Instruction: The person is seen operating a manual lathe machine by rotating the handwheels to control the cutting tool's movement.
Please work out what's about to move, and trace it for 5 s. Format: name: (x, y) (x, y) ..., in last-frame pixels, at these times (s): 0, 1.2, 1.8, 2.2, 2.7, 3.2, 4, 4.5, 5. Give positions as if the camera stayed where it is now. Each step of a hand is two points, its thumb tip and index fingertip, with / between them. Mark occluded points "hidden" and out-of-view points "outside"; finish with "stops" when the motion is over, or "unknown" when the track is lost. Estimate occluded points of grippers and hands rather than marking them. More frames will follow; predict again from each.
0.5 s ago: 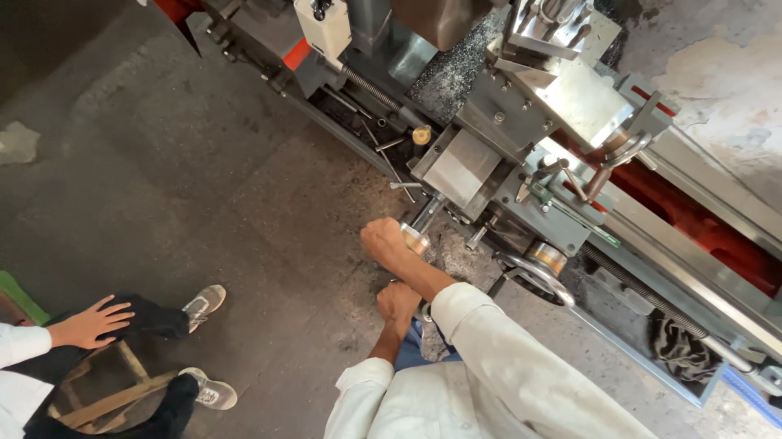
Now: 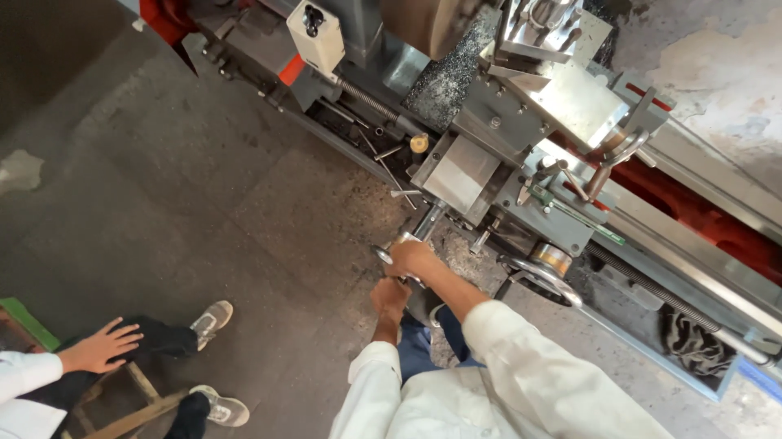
left hand: (406, 277)/(400, 279) (381, 246)/(370, 266) (425, 277)/(394, 287) (420, 288)/(405, 290) (308, 308)/(299, 304) (161, 365)/(169, 346) (372, 243)/(380, 271) (398, 252)/(380, 269) (421, 270)/(403, 272)
right hand: (394, 269)/(402, 261) (433, 286)/(424, 269) (384, 228)/(383, 221) (366, 249)/(375, 241) (369, 253)/(378, 246) (377, 253)/(377, 249) (393, 271)/(390, 250) (423, 285)/(423, 256) (436, 287)/(429, 257)

